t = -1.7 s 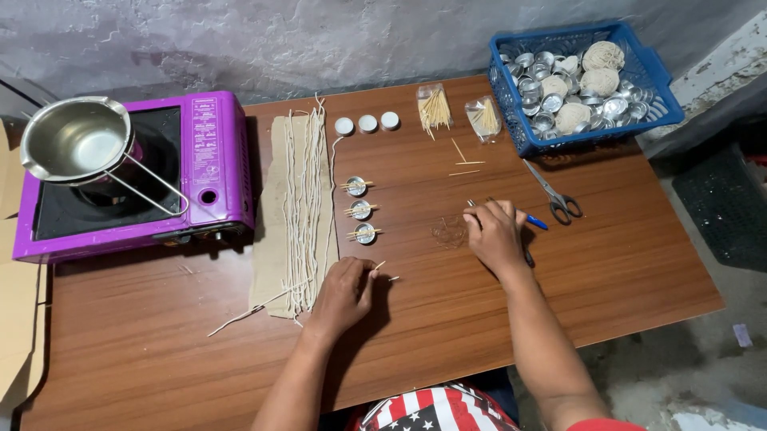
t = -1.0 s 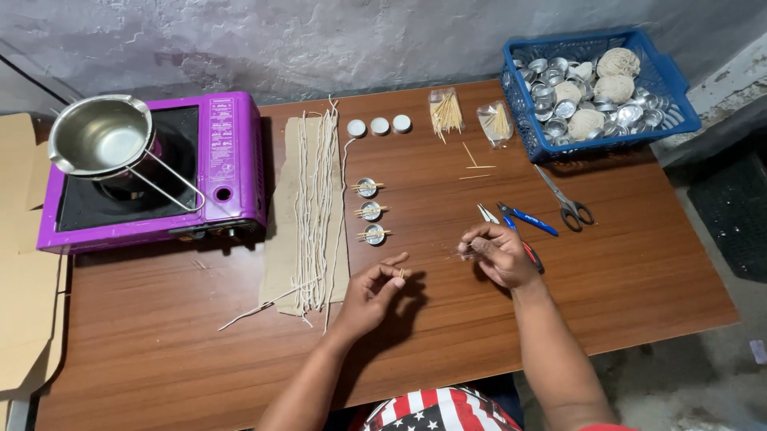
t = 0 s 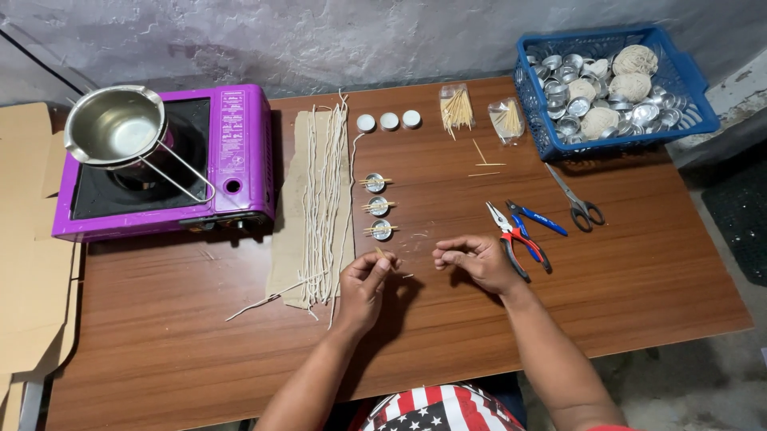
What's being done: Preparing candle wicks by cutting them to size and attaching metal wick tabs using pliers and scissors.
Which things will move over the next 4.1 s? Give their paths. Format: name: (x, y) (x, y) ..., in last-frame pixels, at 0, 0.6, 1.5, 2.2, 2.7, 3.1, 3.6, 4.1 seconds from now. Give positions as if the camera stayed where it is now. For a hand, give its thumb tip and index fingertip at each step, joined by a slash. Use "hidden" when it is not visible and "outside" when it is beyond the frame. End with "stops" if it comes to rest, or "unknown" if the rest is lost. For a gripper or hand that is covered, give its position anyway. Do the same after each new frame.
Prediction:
pair of wooden toothpicks: (382, 256) (385, 252) (415, 270) (411, 267) (416, 269) (419, 272) (422, 282) (422, 288)
tangle of thin copper wire: (418, 245) (420, 251) (441, 266) (436, 275) hidden hidden hidden hidden
left hand: (388, 258)/(392, 258) (389, 257)/(392, 256) (418, 279)/(419, 275) (410, 272)/(409, 269) (412, 273)/(411, 269) (415, 275)/(417, 273) (416, 283)/(419, 285) (417, 290)/(418, 288)
right hand: (445, 257)/(438, 244) (454, 254)/(456, 233) (436, 270)/(432, 258) (433, 273)/(427, 265) (423, 281)/(419, 278) (423, 282)/(421, 281) (428, 281)/(423, 273) (425, 285)/(421, 286)

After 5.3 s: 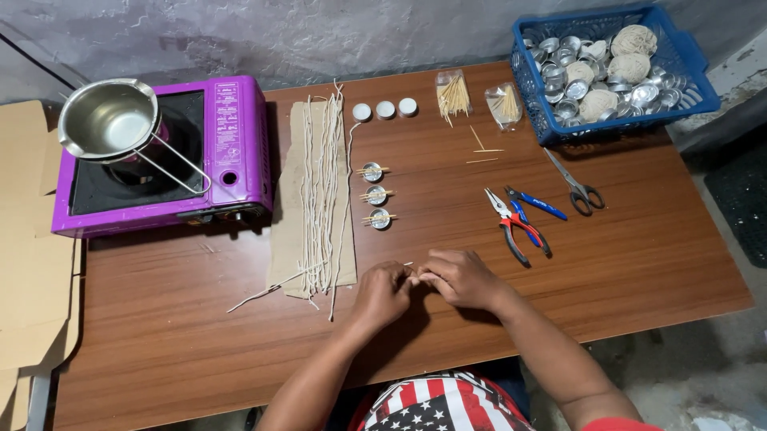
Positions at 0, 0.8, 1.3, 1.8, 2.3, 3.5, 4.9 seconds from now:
pair of wooden toothpicks: (416, 278) (419, 266) (424, 294) (418, 286) (410, 270) (425, 273) (419, 293)
left hand: (413, 284)/(413, 283) (415, 268)/(416, 270) (416, 295)/(415, 298) (414, 290)/(411, 292) (411, 272)/(413, 275) (420, 273)/(421, 275) (423, 285)/(425, 289)

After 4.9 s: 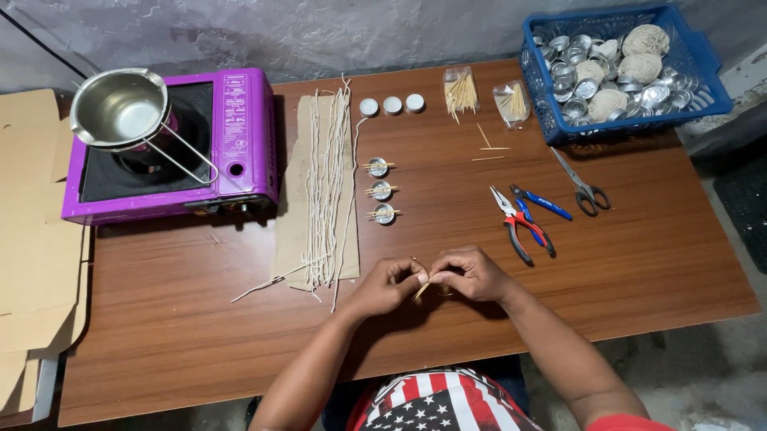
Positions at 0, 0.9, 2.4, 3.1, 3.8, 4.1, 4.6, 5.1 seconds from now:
pair of wooden toothpicks: (422, 289) (433, 268) (417, 249) (415, 249) (415, 244) (415, 242) (417, 243) (410, 246)
tangle of thin copper wire: hidden hidden (453, 239) (446, 221) (441, 213) (436, 212) (443, 216) (453, 219)
blue wire cutters: (531, 202) (531, 202) (531, 202) (545, 215) (443, 266) (446, 267) (442, 262) (450, 262)
left hand: (426, 281)/(428, 285) (428, 274)/(429, 269) (415, 255)/(417, 254) (414, 252)/(414, 248) (421, 246)/(420, 244) (417, 245)/(416, 243) (419, 246)/(419, 244) (409, 248)/(412, 244)
right hand: (430, 279)/(430, 282) (435, 264)/(432, 266) (529, 227)/(542, 218) (555, 226)/(538, 223) (454, 268)/(436, 258) (450, 265)/(434, 261) (453, 271)/(438, 264) (456, 274)/(449, 257)

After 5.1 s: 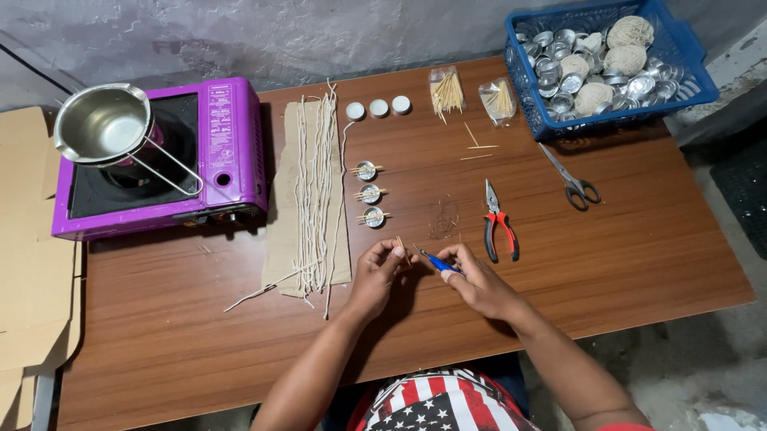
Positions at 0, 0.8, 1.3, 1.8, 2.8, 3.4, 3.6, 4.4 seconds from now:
blue wire cutters: (439, 263) (482, 222) (537, 199) (530, 203) stops
red and black needle-nose pliers: (496, 218) (496, 218) (496, 218) (506, 211) (431, 262) (428, 265) stops
right hand: (448, 274)/(441, 257) (485, 238)/(496, 218) (503, 218)/(519, 214) (507, 228)/(519, 234) (443, 287)/(451, 278) (437, 286)/(445, 279) stops

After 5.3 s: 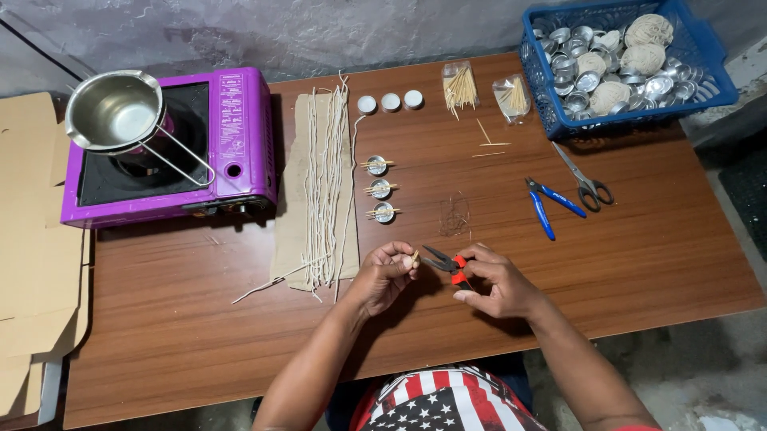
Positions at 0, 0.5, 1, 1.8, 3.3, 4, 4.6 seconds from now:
pair of wooden toothpicks: (415, 257) (420, 268) (421, 270) (424, 275) (430, 259) (417, 251) (421, 252)
left hand: (413, 262)/(410, 249) (418, 272)/(401, 260) (420, 274)/(397, 266) (421, 279)/(396, 270) (423, 266)/(425, 264) stops
right hand: (454, 296)/(467, 285) (455, 295)/(465, 285) (458, 296)/(467, 286) (461, 300)/(470, 289) (460, 291)/(471, 283) (447, 283)/(459, 270) (444, 283)/(465, 285)

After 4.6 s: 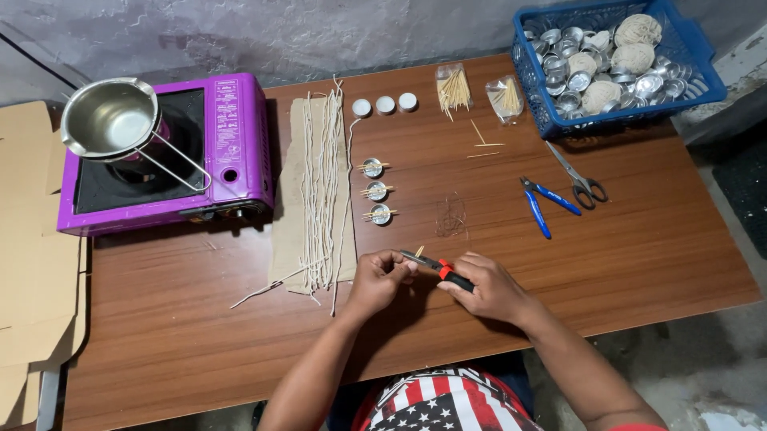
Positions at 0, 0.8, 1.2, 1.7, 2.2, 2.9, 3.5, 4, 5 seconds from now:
pair of wooden toothpicks: (417, 254) (414, 251) (414, 252) (416, 250) (421, 251) (432, 278) (430, 274) (424, 261) (401, 246)
red and black needle-nose pliers: (443, 269) (444, 269) (447, 269) (446, 269) (453, 270) (460, 280) (459, 280) (455, 263) (508, 210)
left hand: (415, 265)/(415, 267) (415, 261)/(413, 262) (413, 261)/(411, 262) (414, 261)/(413, 261) (418, 262)/(416, 263) (426, 290)/(426, 288) (425, 288)/(424, 286) (420, 272)/(419, 269) (399, 254)/(398, 258)
right hand: (440, 284)/(461, 285) (443, 282)/(469, 287) (443, 287)/(465, 287) (450, 283)/(467, 287) (453, 288)/(470, 290) (457, 299)/(476, 295) (457, 294)/(474, 294) (447, 284)/(465, 289) (512, 225)/(520, 241)

